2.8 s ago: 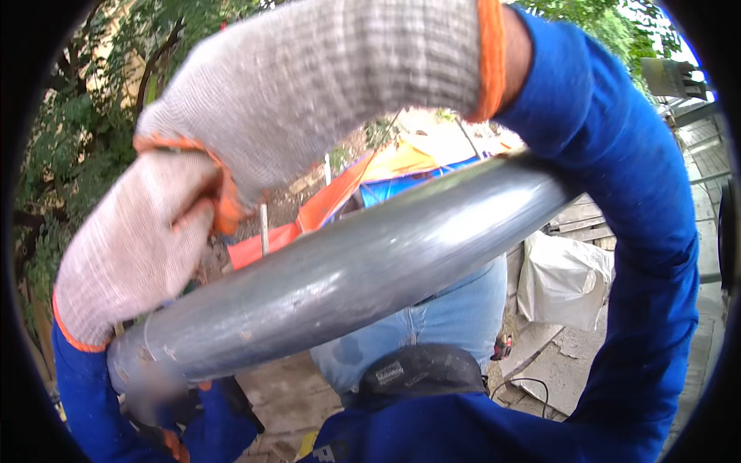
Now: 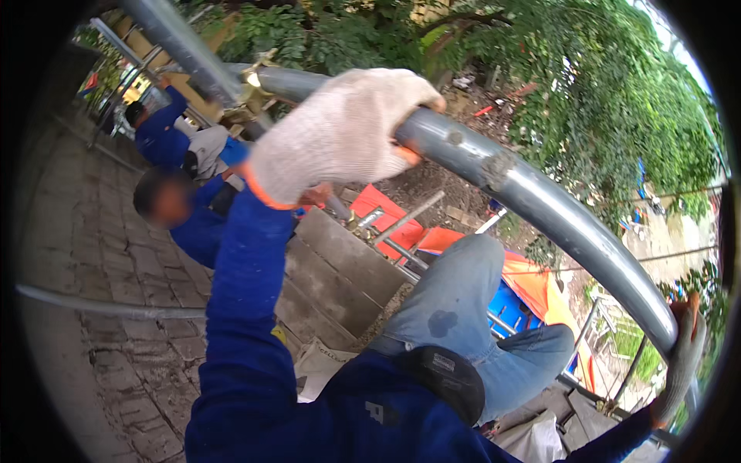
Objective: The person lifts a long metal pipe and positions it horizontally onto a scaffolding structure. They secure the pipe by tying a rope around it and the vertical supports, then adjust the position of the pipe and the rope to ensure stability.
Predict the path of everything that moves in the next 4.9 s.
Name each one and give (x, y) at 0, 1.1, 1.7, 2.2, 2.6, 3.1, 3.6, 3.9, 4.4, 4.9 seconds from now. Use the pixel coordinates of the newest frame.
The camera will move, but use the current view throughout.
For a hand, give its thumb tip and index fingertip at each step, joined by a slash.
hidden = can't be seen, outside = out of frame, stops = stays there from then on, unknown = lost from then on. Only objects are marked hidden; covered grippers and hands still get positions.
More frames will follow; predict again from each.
long galvanized metal pipe: (533, 199) (523, 306) (537, 325) (494, 326) (491, 324) (484, 325) (477, 326) (477, 326) (469, 324) (470, 311)
left hand: (406, 150)/(437, 109) (336, 144)/(350, 110) (322, 144)/(352, 116) (327, 163)/(349, 135) (337, 165)/(345, 147) (327, 173)/(346, 153) (330, 180)/(344, 163) (325, 184)/(343, 166) (325, 188)/(340, 172) (332, 175)/(342, 160)
right hand: (687, 298)/(674, 308) (658, 331)/(646, 345) (625, 362)/(628, 338) (607, 392)/(617, 360) (607, 388)/(614, 363) (609, 387)/(614, 363) (608, 389)/(613, 367) (609, 384)/(614, 367) (601, 394)/(610, 368) (601, 392)/(612, 362)

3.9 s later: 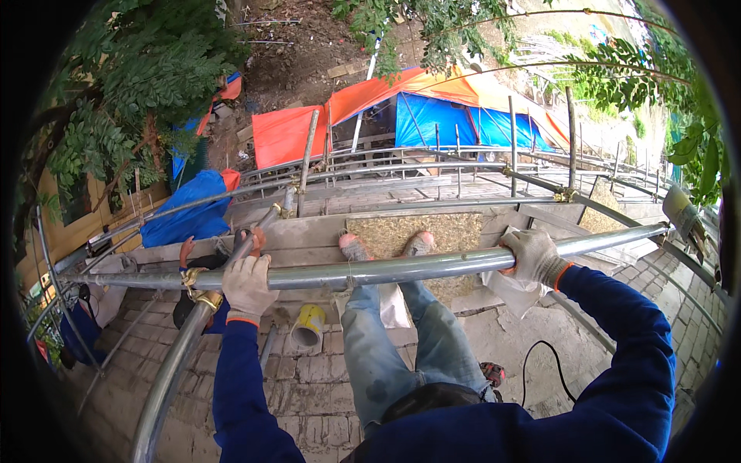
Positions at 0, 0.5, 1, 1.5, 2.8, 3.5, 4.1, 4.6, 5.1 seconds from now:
long galvanized metal pipe: (396, 271) (393, 270) (391, 268) (407, 257) (393, 263) stops
left hand: (271, 274)/(267, 259) (273, 275)/(269, 261) (270, 271)/(265, 260) (260, 264)/(256, 251) (267, 268)/(260, 256) (268, 271)/(263, 257) (270, 269)/(261, 238) (268, 267)/(259, 239) (262, 266)/(258, 250)
right hand: (503, 265)/(506, 249) (503, 268)/(505, 246) (502, 268)/(504, 245) (496, 256)/(500, 234) (491, 264)/(497, 238) (492, 266)/(501, 244) (494, 266)/(497, 236) (493, 266)/(487, 221) (493, 263)/(504, 245)

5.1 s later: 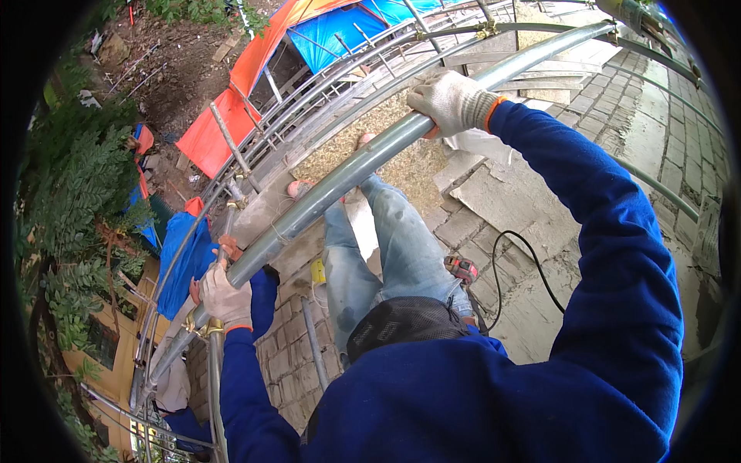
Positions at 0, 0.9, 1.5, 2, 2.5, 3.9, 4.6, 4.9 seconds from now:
long galvanized metal pipe: (326, 193) (321, 201) (318, 206) (333, 193) stops
left hand: (235, 269)/(222, 260) (249, 268)/(235, 255) (251, 266)/(240, 254) (252, 273)/(236, 260) (246, 271)/(226, 258) (246, 268)/(234, 259) stops
right hand: (427, 133)/(428, 109) (437, 125)/(435, 106) (442, 123)/(440, 104) (435, 133)/(432, 109) stops

